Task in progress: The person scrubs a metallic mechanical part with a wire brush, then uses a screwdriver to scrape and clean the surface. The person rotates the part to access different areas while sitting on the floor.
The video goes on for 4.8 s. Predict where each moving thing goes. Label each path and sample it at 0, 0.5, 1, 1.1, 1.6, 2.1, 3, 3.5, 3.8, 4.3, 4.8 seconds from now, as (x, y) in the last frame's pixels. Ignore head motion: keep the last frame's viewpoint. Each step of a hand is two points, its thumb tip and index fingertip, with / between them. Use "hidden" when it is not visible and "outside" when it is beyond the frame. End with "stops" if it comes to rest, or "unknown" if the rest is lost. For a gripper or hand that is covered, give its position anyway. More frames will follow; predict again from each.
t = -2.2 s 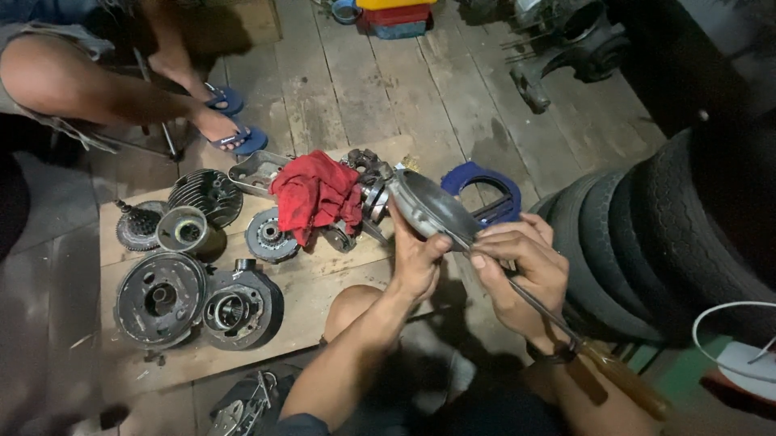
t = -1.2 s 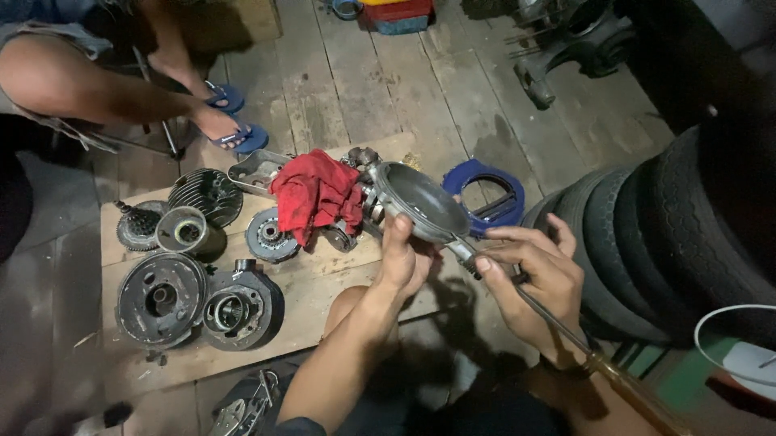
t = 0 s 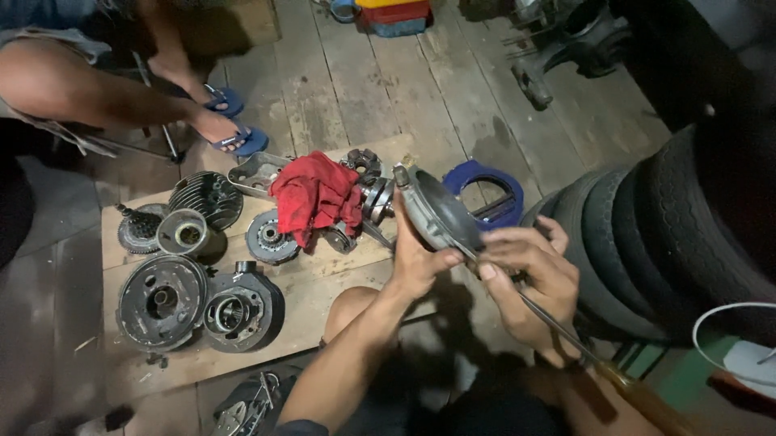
round gray metal cover with lever arm: (439, 213) (454, 222) (437, 215) (439, 219) (407, 198) (418, 206) (430, 217) (418, 212) (417, 210) (412, 210) (410, 209)
long screwdriver with amber handle: (567, 335) (582, 333) (579, 343) (585, 336) (627, 302) (599, 311) (544, 305) (576, 304) (566, 299) (570, 302) (577, 304)
left hand: (457, 261)/(408, 177) (482, 277)/(424, 177) (477, 265)/(398, 177) (479, 274)/(401, 181) (382, 216)/(415, 175) (366, 194)/(437, 192) (377, 192)/(426, 188) (368, 198)/(429, 189) (365, 196)/(426, 181) (352, 208)/(440, 205) (351, 195)/(434, 200)
right hand: (483, 263)/(485, 265) (502, 266)/(503, 270) (502, 274)/(509, 283) (499, 264)/(501, 267) (587, 226)/(593, 226) (541, 257)/(546, 251) (455, 256)/(458, 257) (478, 253)/(482, 257) (473, 253)/(478, 259) (491, 240)/(495, 244) (485, 255)/(487, 258)

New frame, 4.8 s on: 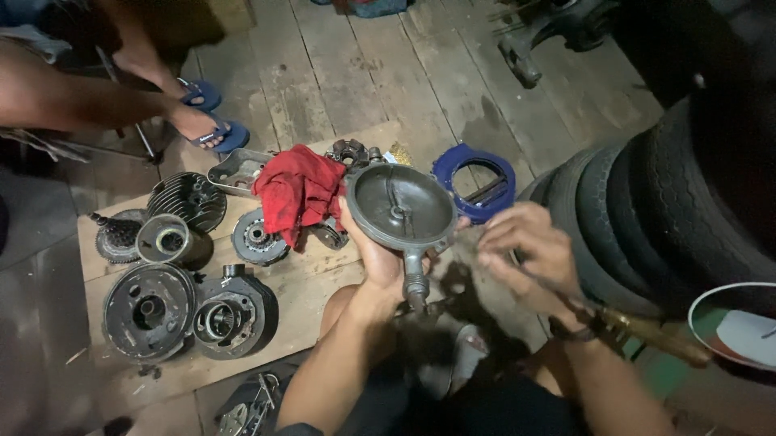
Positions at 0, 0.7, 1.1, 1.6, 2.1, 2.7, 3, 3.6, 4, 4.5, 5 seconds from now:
round gray metal cover with lever arm: (401, 208) (422, 215) (414, 213) (430, 220) (431, 218) (446, 223) (449, 229) (454, 225) (446, 225) (455, 230) (458, 232)
long screwdriver with amber handle: (580, 299) (561, 289) (565, 278) (555, 285) (559, 300) (641, 293) (588, 286) (552, 345) (560, 348) (558, 353) (572, 346)
left hand: (337, 197)/(426, 196) (365, 197)/(422, 186) (357, 196)/(408, 184) (389, 201)/(433, 195) (387, 199)/(427, 193) (416, 203)/(454, 195) (439, 218)/(438, 176) (460, 263)/(425, 175) (465, 277)/(420, 175) (459, 279)/(422, 169) (478, 283)/(437, 184)
right hand: (482, 252)/(484, 255) (461, 261)/(463, 259) (474, 254)/(476, 254) (458, 249)/(463, 253) (465, 257)/(469, 260) (582, 225)/(572, 228) (520, 215)/(523, 210) (491, 293)/(497, 287) (493, 292)/(490, 285) (492, 300)/(490, 293) (493, 269)/(491, 263)

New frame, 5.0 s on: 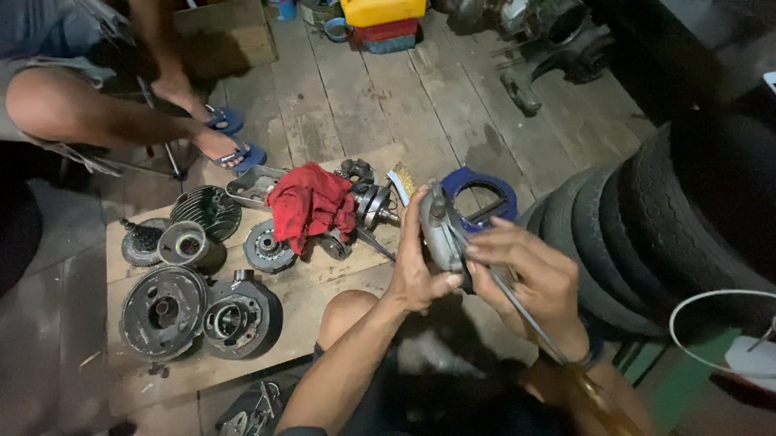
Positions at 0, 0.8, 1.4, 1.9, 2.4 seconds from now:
round gray metal cover with lever arm: (443, 233) (430, 227) (440, 231) (417, 219) (426, 224)
long screwdriver with amber handle: (540, 332) (523, 320) (521, 304) (537, 321) (508, 337)
left hand: (458, 276)/(425, 191) (446, 261)/(407, 185) (457, 275)/(419, 192) (407, 229)/(390, 173) (433, 250)/(398, 174)
right hand: (471, 263)/(469, 257) (464, 265)/(462, 257) (468, 248)/(467, 242) (484, 260)/(485, 257) (454, 281)/(452, 274)

